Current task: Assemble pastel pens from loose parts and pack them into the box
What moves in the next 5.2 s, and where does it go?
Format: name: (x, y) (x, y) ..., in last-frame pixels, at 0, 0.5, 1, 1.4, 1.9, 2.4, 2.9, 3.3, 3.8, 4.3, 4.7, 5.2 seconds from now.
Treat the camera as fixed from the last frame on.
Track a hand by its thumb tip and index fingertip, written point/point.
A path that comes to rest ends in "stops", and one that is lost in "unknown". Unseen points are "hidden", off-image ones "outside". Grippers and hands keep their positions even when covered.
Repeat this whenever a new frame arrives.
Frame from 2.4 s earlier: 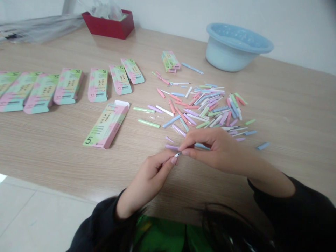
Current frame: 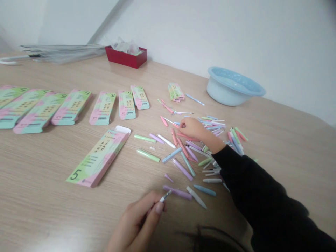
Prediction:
pink pen barrel: hidden (221, 175) (219, 220) (220, 214) (227, 217) (235, 229) (237, 231) (239, 228) (232, 219) (231, 216) (227, 216) (222, 216)
pen section with white refill: (164, 197) (186, 208) (194, 230) (202, 237) (206, 241) (208, 244) (210, 246) (208, 239) (209, 241) (209, 229) (208, 231) (205, 229)
left hand: (164, 201)/(162, 223) (185, 215)/(181, 241) (207, 241)/(208, 251) (213, 243)/(217, 237) (208, 238)/outside (212, 248)/outside (214, 245)/outside (208, 234)/(211, 251) (213, 239)/outside (218, 237)/(211, 237) (211, 223)/(207, 233) (209, 222)/(211, 232)
right hand: (181, 129)/(181, 130) (215, 183)/(214, 188) (214, 229)/(218, 237) (223, 228)/(222, 235) (224, 235)/(225, 226) (228, 245)/(230, 249) (230, 245)/outside (225, 239)/(224, 241) (226, 232)/(221, 232) (225, 225)/(219, 224) (222, 228)/(217, 229) (220, 229)/(213, 229)

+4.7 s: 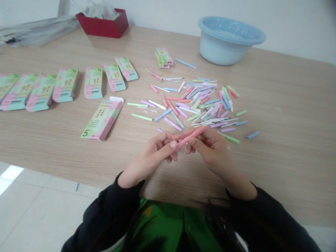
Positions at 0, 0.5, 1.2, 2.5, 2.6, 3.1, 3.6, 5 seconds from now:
open pastel pen box: (102, 119) (102, 119) (102, 119) (111, 114) (112, 112) (130, 125) (138, 139) (101, 112)
pink pen barrel: (193, 135) (191, 137) (192, 137) (194, 147) (194, 147) (236, 127) hidden hidden
pen section with white refill: (178, 146) (178, 146) (180, 147) hidden hidden (205, 139) hidden hidden
left hand: (180, 141)/(181, 151) (181, 142)/(186, 151) (182, 146)/(186, 157) (117, 124)/(102, 116) (117, 124)/(103, 114) (127, 139)/(117, 117) (135, 149)/(126, 125) (104, 128)/(90, 109)
right hand: (185, 139)/(185, 143) (185, 141)/(183, 145) (187, 140)/(183, 144) (183, 147)/(181, 151) (183, 146)/(183, 152) (237, 119)/(224, 134) unknown

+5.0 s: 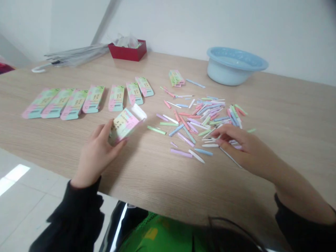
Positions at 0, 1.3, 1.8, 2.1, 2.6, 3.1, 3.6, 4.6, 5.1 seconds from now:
open pastel pen box: (125, 125) (118, 132) stops
purple tapered pen barrel: (185, 139) (185, 142) (142, 146) (155, 154) (159, 162) (156, 162) (162, 157) (150, 152) (159, 151)
left hand: (127, 139)/(116, 122) (187, 151)/(189, 154) (154, 144)/(151, 161) (167, 151)/(167, 153) (170, 157)/(171, 159) (168, 156)/(168, 158) (175, 149)/(172, 163) (166, 147)/(168, 151) (181, 151)/(181, 155)
right hand: (217, 140)/(211, 139) (189, 145)/(185, 137) (215, 145)/(211, 145) (228, 136)/(222, 136) (213, 129)/(208, 131) (204, 127)/(202, 130) (178, 149)/(176, 156) (186, 147)/(179, 148) (197, 152)/(192, 154)

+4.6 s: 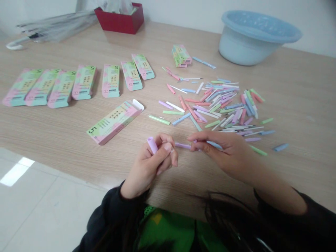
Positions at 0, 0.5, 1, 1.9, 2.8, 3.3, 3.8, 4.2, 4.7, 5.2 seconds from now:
purple tapered pen barrel: (153, 146) (168, 147) (176, 151) (181, 156) (194, 162) (197, 165) (197, 156) (210, 152) (197, 149) (172, 124)
small purple pen plunger: hidden hidden (209, 148) (203, 156) (203, 155) hidden hidden hidden hidden (223, 142)
left hand: (173, 143)/(175, 147) (192, 148)/(191, 151) (200, 153)/(204, 151) (203, 155)/(206, 160) (204, 168)/(209, 162) (204, 169)/(213, 167) (206, 156)/(218, 161) (212, 157)/(213, 153) (199, 150)/(196, 153) (172, 126)/(166, 129)
right hand: (196, 142)/(188, 143) (210, 148)/(205, 151) (214, 148)/(216, 149) (208, 157)/(203, 163) (210, 155)/(203, 159) (211, 162)/(203, 167) (228, 157)/(215, 152) (225, 152)/(214, 135) (204, 152)/(195, 147) (218, 145)/(212, 140)

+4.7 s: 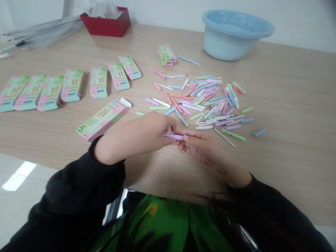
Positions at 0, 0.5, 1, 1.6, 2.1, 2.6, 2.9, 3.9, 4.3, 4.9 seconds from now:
purple tapered pen barrel: (173, 136) (153, 117) (149, 118) (146, 120) stops
purple pen barrel with clip: (172, 137) (172, 137) (172, 137) (171, 128) (174, 138) (178, 142) (178, 141) (170, 132) (159, 121) (159, 117)
small purple pen plunger: hidden (200, 130) (199, 130) (201, 127) (204, 123) (192, 134) hidden hidden hidden hidden
left hand: (177, 137)/(176, 141) (155, 119)/(151, 123) (166, 133)/(165, 126) (172, 126)/(174, 136) (176, 138)/(185, 135) (179, 144)/(188, 143) (178, 144)/(186, 142) (174, 130)/(172, 138) (160, 121)/(160, 123) (160, 123)/(161, 124)
right hand: (182, 139)/(176, 136) (196, 133)/(192, 129) (197, 129)/(196, 130) (200, 132)/(195, 133) (206, 121)/(203, 122) (197, 135)/(192, 138) (184, 141)/(182, 132) (179, 138)/(178, 145) (194, 132)/(189, 129) (195, 125)/(191, 127)

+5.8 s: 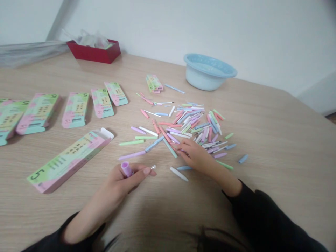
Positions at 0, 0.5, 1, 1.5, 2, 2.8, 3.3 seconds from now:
purple pen barrel with clip: (127, 170) (146, 172) (153, 179) stops
left hand: (153, 168)/(153, 176) (157, 155)/(159, 164) (161, 156)/(167, 155) (165, 158)/(168, 161) (158, 158)/(166, 160) (155, 156)/(162, 157) (134, 137)/(133, 147)
right hand: (180, 151)/(176, 152) (200, 125)/(193, 128) (195, 123)/(191, 127) (183, 118)/(179, 121) (178, 112)/(171, 114) (184, 118)/(183, 120) (181, 112)/(179, 114)

